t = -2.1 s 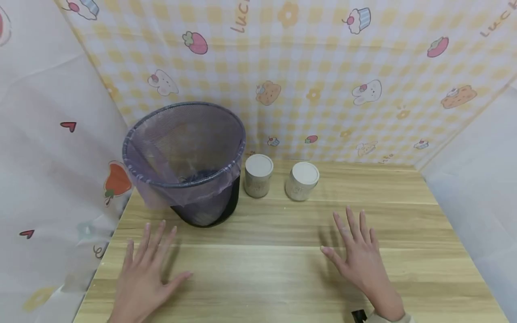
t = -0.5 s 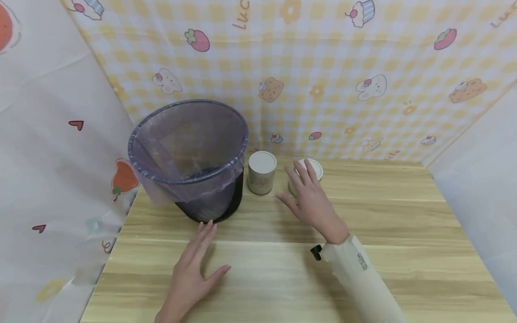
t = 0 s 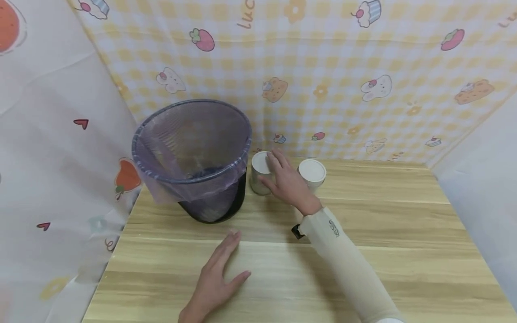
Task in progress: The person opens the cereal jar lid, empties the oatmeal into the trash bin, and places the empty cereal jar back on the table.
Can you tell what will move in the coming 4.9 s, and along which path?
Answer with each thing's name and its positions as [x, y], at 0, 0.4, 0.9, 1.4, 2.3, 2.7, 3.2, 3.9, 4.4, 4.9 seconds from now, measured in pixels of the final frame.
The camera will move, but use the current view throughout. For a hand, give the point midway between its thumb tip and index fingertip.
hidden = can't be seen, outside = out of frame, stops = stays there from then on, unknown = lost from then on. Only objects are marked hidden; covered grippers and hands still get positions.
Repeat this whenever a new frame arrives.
clear plastic oatmeal jar: [259, 180] [258, 181] [260, 188] [263, 203] [259, 237] [253, 251] [252, 256] [250, 259] stops
white round jar lid: [263, 162] [261, 163] [264, 171] [264, 188] [261, 221] [256, 237] [253, 247] stops
left hand: [241, 256] [240, 256] [238, 248] [241, 244] [250, 249] [249, 251] [256, 248] [257, 251] [255, 250] [260, 254]
right hand: [261, 165] [253, 160] [257, 168] [258, 185] [252, 216] [248, 229] [239, 242] [237, 251] [241, 247] [243, 257]

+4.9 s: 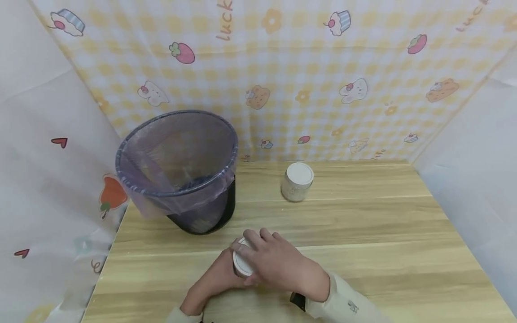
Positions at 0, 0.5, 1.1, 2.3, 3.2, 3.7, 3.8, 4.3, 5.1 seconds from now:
right hand: [235, 266] [239, 257] [238, 265] [240, 258] [240, 263] [239, 254] [239, 252] [238, 262] [244, 261]

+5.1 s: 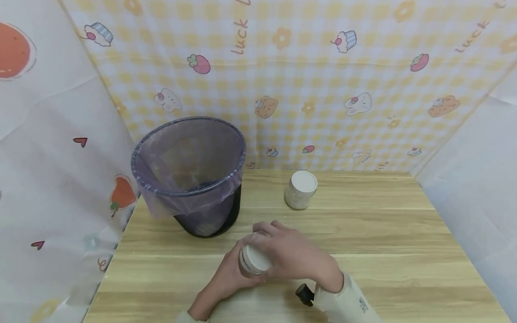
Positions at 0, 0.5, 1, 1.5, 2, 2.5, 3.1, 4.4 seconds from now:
clear plastic oatmeal jar: [252, 267] [256, 261] [257, 261] [256, 259] [256, 260] [256, 260] [250, 259] [122, 200]
white round jar lid: [257, 256] [275, 228] [287, 224] [279, 230] [276, 232] [268, 241] stops
left hand: [256, 258] [256, 262] [256, 262] [256, 261] [256, 262] [255, 263] [249, 261] [122, 208]
right hand: [249, 261] [271, 233] [282, 231] [277, 236] [274, 236] [275, 229] [256, 177] [241, 165]

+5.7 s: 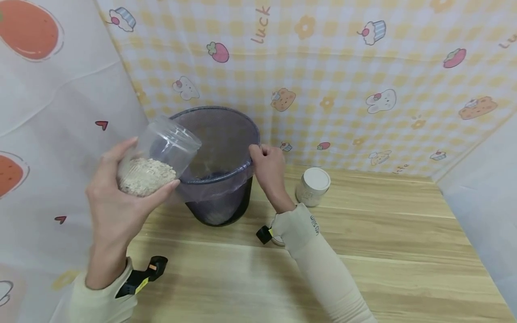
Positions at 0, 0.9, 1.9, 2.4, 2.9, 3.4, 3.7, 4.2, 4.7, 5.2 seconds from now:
clear plastic oatmeal jar: [158, 158] [160, 157] [168, 156] [168, 154] [167, 154] [168, 153] [169, 152] [171, 152] [173, 152] [176, 152]
left hand: [151, 162] [150, 163] [157, 159] [156, 158] [153, 155] [153, 152] [155, 150] [155, 147] [156, 147] [161, 146]

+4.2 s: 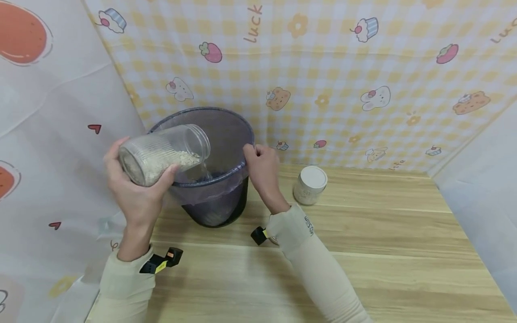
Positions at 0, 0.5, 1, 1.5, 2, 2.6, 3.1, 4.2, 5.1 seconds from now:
clear plastic oatmeal jar: [164, 154] [167, 155] [169, 155] [169, 155] [166, 157] [154, 160] [155, 161] [142, 168] [140, 169]
left hand: [148, 150] [149, 149] [154, 149] [152, 148] [145, 150] [134, 149] [133, 150] [119, 158] [120, 157]

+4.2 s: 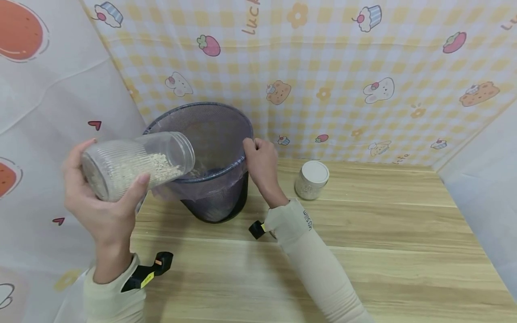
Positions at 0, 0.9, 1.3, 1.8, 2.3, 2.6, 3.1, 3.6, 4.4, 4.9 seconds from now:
left hand: [115, 155] [115, 154] [116, 153] [115, 153] [115, 150] [116, 149] [118, 148] [119, 146] [121, 144] [122, 143]

